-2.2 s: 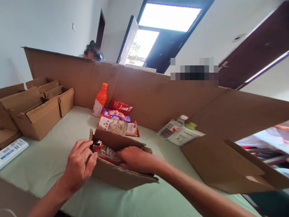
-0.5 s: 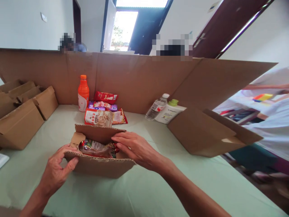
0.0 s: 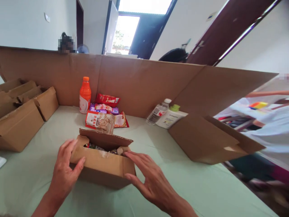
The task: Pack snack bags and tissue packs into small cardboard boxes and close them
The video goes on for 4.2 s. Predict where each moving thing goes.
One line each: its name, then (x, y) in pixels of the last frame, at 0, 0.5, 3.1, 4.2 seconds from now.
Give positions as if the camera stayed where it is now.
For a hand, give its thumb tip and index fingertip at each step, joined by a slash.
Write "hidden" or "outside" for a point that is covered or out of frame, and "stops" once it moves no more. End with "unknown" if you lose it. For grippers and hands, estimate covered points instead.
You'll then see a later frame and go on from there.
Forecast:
small cardboard box: (19, 125) (19, 125) (56, 138) (92, 162)
left hand: (80, 156)/(78, 141) (80, 157)/(83, 142) (41, 154)/(51, 151) (62, 182)/(76, 174)
right hand: (129, 174)/(123, 154) (115, 175)/(112, 154) (125, 174)/(121, 164) (103, 122)/(107, 123)

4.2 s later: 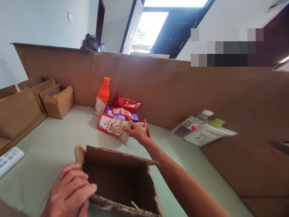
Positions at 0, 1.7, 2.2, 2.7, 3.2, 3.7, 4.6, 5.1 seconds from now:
small cardboard box: (118, 181) outside outside outside outside outside (117, 211) (118, 212)
squirrel-print nut bag: (114, 128) hidden hidden hidden hidden hidden (111, 188) (112, 187)
right hand: (121, 126)/(125, 128) (75, 173)/(74, 161) (52, 196)/(58, 173) unknown

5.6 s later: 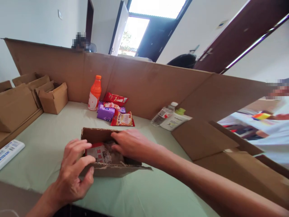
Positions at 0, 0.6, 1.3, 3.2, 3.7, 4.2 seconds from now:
small cardboard box: (111, 156) (111, 152) (115, 150) (188, 140) (187, 131) hidden
squirrel-print nut bag: (105, 154) (106, 146) (106, 146) hidden hidden hidden
left hand: (88, 167)/(95, 163) (88, 154)/(84, 142) (85, 156)/(85, 149) unknown
right hand: (116, 144)/(117, 143) (132, 161)/(126, 147) (123, 131)/(118, 129) (193, 142)/(194, 131) (191, 127)/(193, 125) (110, 147)/(107, 143)

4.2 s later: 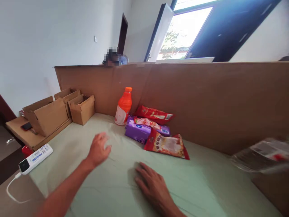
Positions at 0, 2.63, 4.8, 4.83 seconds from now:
small cardboard box: (82, 110) (82, 110) (128, 169) (129, 173)
red and yellow snack bag: (167, 145) (215, 152) (115, 164) (115, 164)
red and pink snack pouch: (154, 115) (154, 115) (148, 155) (144, 164)
left hand: (107, 146)/(110, 138) (90, 148)/(93, 142) (97, 175)/(105, 176) (97, 176)/(105, 177)
right hand: (141, 178)/(137, 171) (223, 149)/(224, 153) (153, 147)/(155, 154) (149, 156)/(153, 167)

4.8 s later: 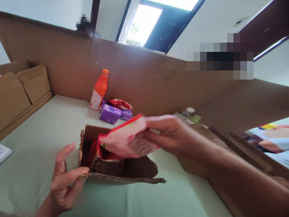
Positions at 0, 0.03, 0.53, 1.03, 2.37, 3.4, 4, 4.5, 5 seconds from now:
small cardboard box: (117, 160) (118, 163) (118, 166) (117, 166) (187, 190) hidden hidden (283, 204) (283, 204)
red and pink snack pouch: (129, 139) (125, 147) (100, 163) (116, 163) hidden hidden hidden hidden hidden
small cardboard box: (13, 99) (13, 99) (13, 99) (13, 99) (13, 99) (13, 99) outside (71, 126) (114, 146)
left hand: (79, 171)/(89, 171) (78, 173)/(88, 172) (79, 174)/(87, 172) (85, 168)/(89, 163) (126, 166)/(129, 153) (59, 132)/(59, 124) outside (42, 141)/(44, 140) (88, 169)/(70, 132)
right hand: (135, 131)/(136, 137) (131, 140)/(134, 149) (107, 162)/(109, 165) (147, 197)/(144, 168) outside/(210, 187) unknown

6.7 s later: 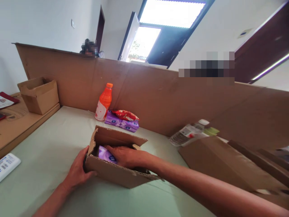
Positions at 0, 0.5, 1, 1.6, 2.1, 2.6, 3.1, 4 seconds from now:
small cardboard box: (117, 162) (118, 160) (115, 158) (111, 157) (114, 152) (186, 152) stops
purple tissue pack: (107, 155) (116, 156) hidden hidden hidden hidden hidden hidden
small cardboard box: (39, 95) (39, 95) (39, 95) (39, 95) (39, 95) (39, 95) (39, 95) (48, 96)
left hand: (97, 173)/(89, 147) (94, 168)/(86, 146) (100, 153)/(95, 135) (97, 150)/(103, 146) (103, 146)/(103, 138) (100, 162)/(100, 159) (100, 172)/(104, 166) (50, 92)/(47, 90)
right hand: (113, 167)/(104, 148) (136, 154)/(126, 138) (139, 168)/(140, 143) (133, 179)/(129, 151) (139, 175)/(130, 145) (200, 157)/(213, 154) (140, 156)/(139, 150) (83, 159)/(81, 149)

